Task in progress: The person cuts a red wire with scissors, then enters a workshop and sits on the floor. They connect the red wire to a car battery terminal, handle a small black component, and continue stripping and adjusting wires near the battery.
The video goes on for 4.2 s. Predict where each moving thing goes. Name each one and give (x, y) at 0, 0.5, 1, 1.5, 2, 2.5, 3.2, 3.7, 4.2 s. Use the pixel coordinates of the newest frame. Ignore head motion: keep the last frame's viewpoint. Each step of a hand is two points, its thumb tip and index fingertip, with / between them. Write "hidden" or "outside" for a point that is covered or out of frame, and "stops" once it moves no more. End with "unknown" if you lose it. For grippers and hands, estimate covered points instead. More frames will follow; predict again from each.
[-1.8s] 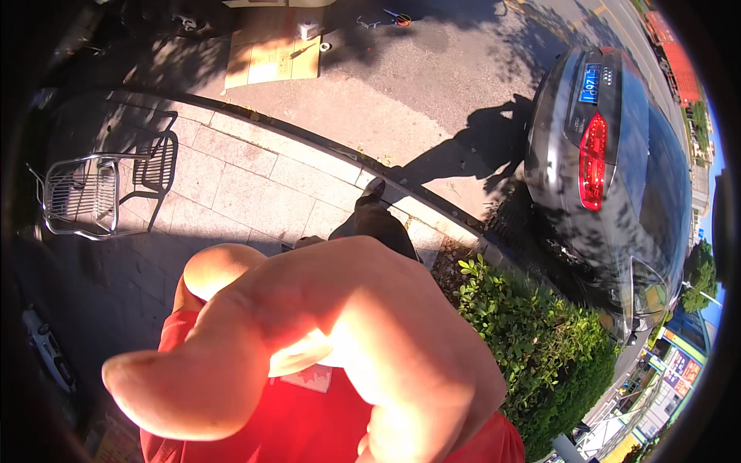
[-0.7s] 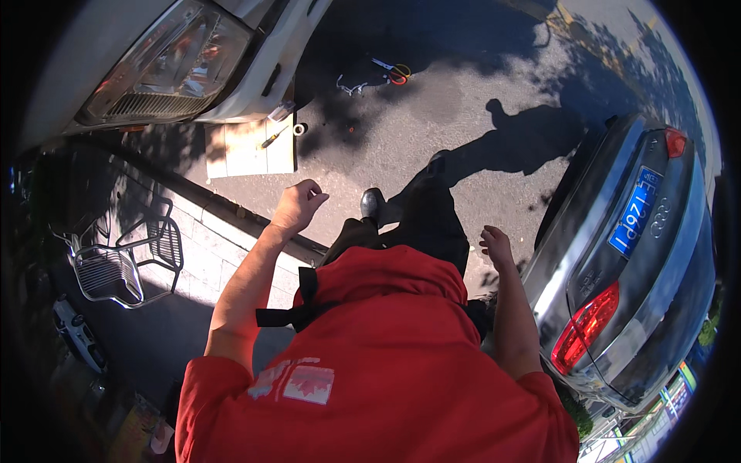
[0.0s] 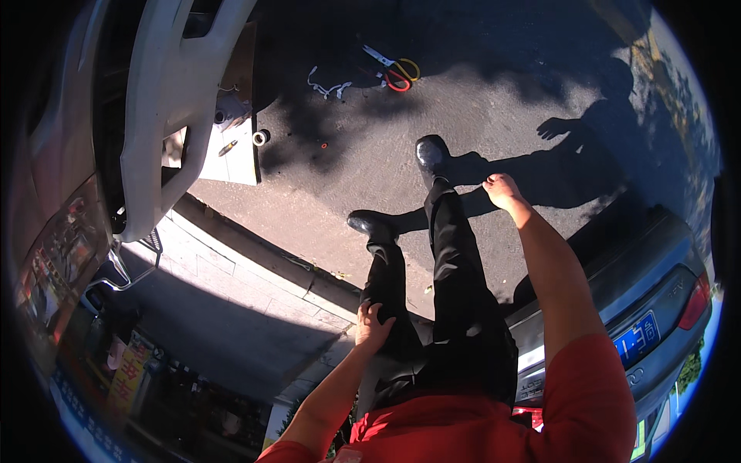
short red wire with terminals: (376, 79) (376, 79) (376, 79) (374, 117) (370, 175) (369, 202) (374, 212) (382, 219) (387, 224)
left hand: (393, 321)/(379, 304) (405, 304)/(390, 291) (396, 305)/(383, 293) (397, 306)/(384, 294) (399, 285)/(390, 280) (361, 196)/(361, 190) (352, 202)/(354, 198) (357, 206)/(359, 207) (361, 213)/(363, 213)
right hand: (483, 184)/(490, 188) (389, 96)/(391, 85) (396, 103)/(393, 80) (389, 89)/(385, 80) (369, 193)/(368, 182) (380, 223)/(376, 208) (386, 197)/(383, 201) (388, 203)/(385, 205) (391, 205)/(394, 200)

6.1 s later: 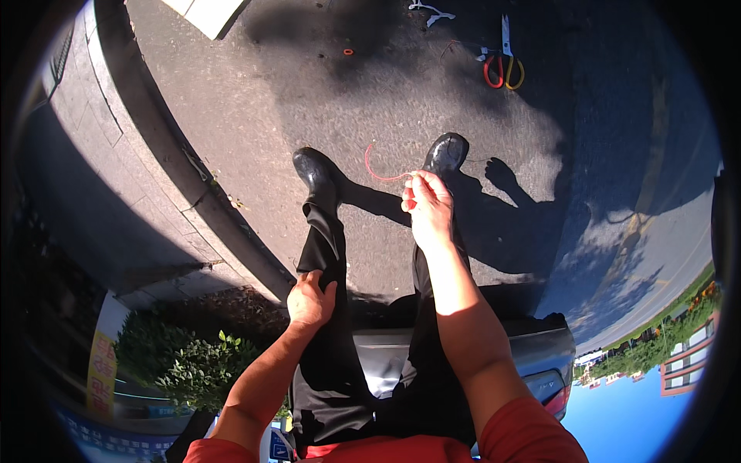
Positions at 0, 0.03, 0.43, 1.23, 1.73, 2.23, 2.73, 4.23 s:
short red wire with terminals: (375, 175) (375, 173) (390, 147) (418, 85) stops
scissors with red and yellow handles: (505, 56) (505, 56) (505, 56) (505, 56) (505, 56) (505, 56) (505, 56) (528, 81)
left hand: (334, 285)/(319, 274) (333, 285)/(319, 274) (331, 281)/(317, 271) (330, 275)/(321, 270) (376, 309)/(356, 289) (328, 316)/(317, 290) (308, 327)/(306, 302) (411, 207)/(404, 191)
right hand: (416, 178)/(412, 175) (415, 178)/(412, 175) (431, 170)/(429, 160) (393, 250)/(400, 237) (449, 303)/(463, 261) (418, 338)/(439, 298) (403, 337)/(422, 314) (521, 81)/(533, 86)

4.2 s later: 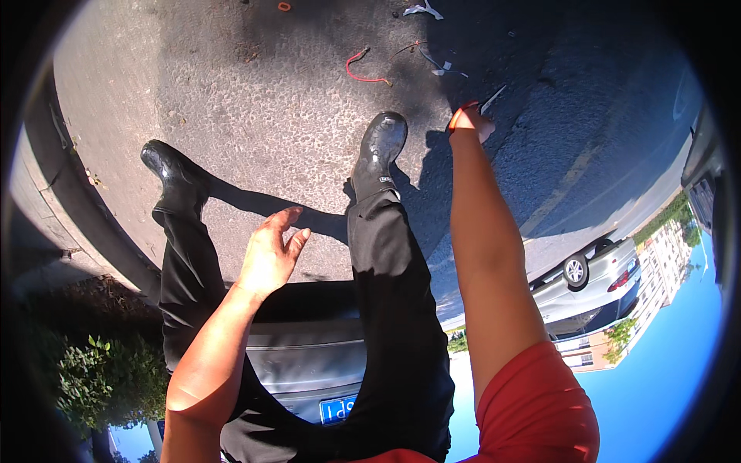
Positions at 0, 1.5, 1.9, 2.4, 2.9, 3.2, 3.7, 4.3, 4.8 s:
short red wire with terminals: (352, 75) (298, 123) (243, 238) (246, 232) (253, 262) (262, 265) (266, 258) (246, 229) (246, 206)
scissors with red and yellow handles: (476, 112) (378, 135) (296, 249) (304, 216) (292, 210) (296, 210) (300, 209) (303, 220) (308, 217)
left hand: (305, 233)/(297, 209) (288, 211)/(282, 193) (231, 179)/(248, 175) (231, 181)/(247, 180) (265, 197)/(280, 200) (274, 202)/(287, 205) (267, 195)/(274, 205) (226, 176)/(239, 181) (211, 173)/(232, 158)
right hand: (462, 105)/(472, 113) (357, 138)/(378, 120) (293, 247)/(312, 216) (314, 206)/(322, 189) (289, 211)/(314, 175) (294, 211)/(315, 177) (301, 208)/(320, 179) (303, 210)/(317, 189) (305, 211)/(322, 177)

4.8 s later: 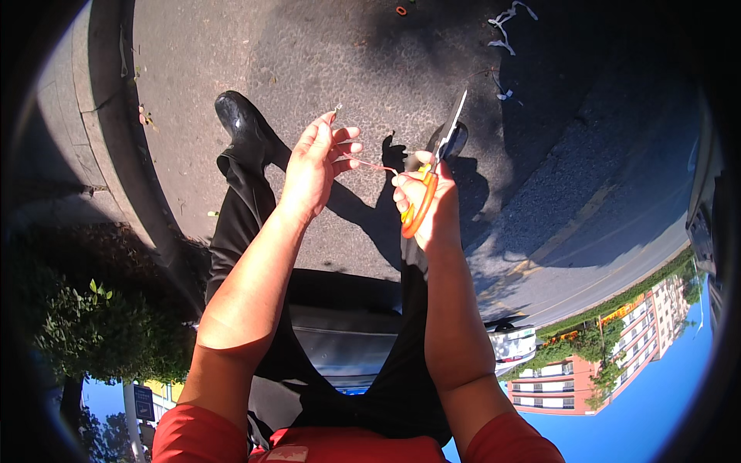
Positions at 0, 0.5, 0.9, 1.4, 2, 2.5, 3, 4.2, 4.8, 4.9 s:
short red wire with terminals: (357, 160) (342, 140) (173, 256) hidden hidden hidden hidden hidden hidden hidden
scissors with red and yellow handles: (432, 172) (420, 170) (468, 301) outside hidden hidden hidden hidden hidden hidden
left hand: (325, 124)/(340, 120) (367, 168)/(381, 166) (180, 251)/(196, 239) unknown
right hand: (401, 178)/(415, 155) (391, 186)/(401, 161) (441, 300)/(456, 296) (380, 444)/(490, 428) unknown

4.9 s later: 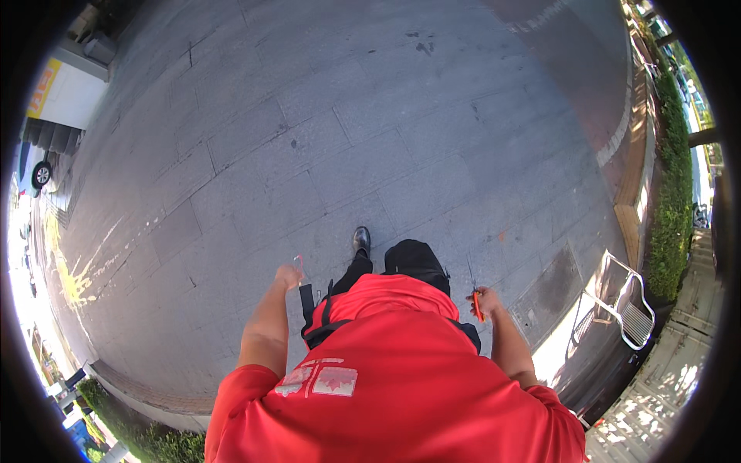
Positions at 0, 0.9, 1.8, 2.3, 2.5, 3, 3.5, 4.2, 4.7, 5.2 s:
short red wire with terminals: (298, 258) (318, 95) outside outside outside outside outside outside outside outside
scissors with red and yellow handles: (475, 292) (500, 70) (511, 8) outside outside outside outside outside outside outside
left hand: (304, 280)/(297, 281) (322, 97)/(316, 101) outside outside outside outside outside outside outside outside
right hand: (467, 299)/(472, 299) (493, 72)/(497, 75) (507, 7)/(510, 10) outside outside outside outside outside outside outside

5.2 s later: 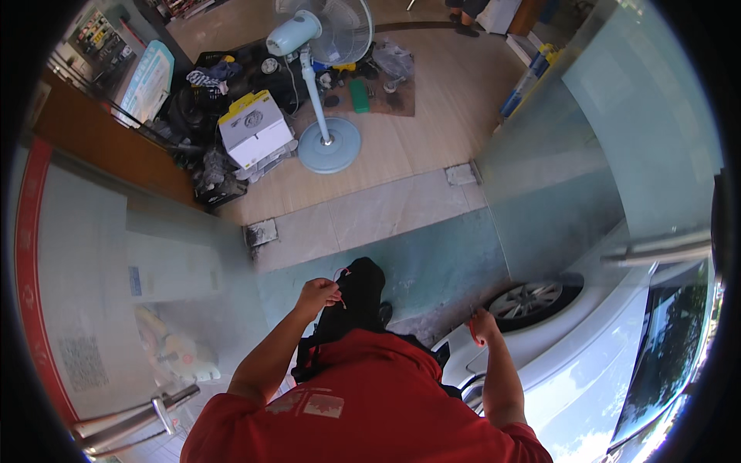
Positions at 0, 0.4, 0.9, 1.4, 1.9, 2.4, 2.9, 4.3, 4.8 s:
short red wire with terminals: (338, 272) (390, 145) (427, 66) (423, 27) (420, 4) outside outside outside (298, 11)
scissors with red and yellow handles: (476, 324) (506, 261) (509, 135) (508, 81) (478, 25) outside outside outside (284, 13)
left hand: (335, 286)/(337, 289) (393, 154)/(391, 160) (440, 74)/(436, 79) (430, 28)/(430, 32) (426, 3)/(426, 7) outside outside outside (297, 9)/(296, 9)
right hand: (466, 328)/(473, 321) (501, 268)/(506, 266) (506, 138)/(507, 139) (505, 81)/(508, 82) (517, 56)/(518, 56) outside outside outside (287, 10)/(287, 13)

